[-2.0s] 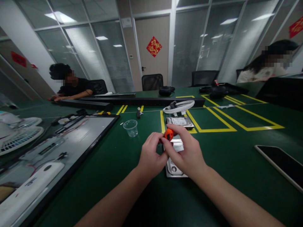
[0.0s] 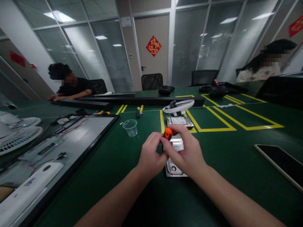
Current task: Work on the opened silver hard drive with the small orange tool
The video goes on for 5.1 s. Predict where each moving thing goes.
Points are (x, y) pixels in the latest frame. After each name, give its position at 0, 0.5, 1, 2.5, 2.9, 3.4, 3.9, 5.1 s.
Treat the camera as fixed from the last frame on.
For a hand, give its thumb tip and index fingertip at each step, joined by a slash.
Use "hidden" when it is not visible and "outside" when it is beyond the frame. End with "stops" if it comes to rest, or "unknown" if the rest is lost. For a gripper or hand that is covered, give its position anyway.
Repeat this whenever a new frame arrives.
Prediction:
left hand: (168, 145)/(168, 143) (167, 143)/(168, 144) (167, 145)/(168, 144) (167, 143)/(166, 137) (168, 143)/(169, 139) stops
right hand: (164, 139)/(167, 128) (166, 140)/(164, 125) (166, 140)/(164, 124) (168, 138)/(165, 125) (168, 139)/(164, 123) (169, 139)/(164, 125) (170, 138)/(164, 126) (173, 137)/(165, 124)

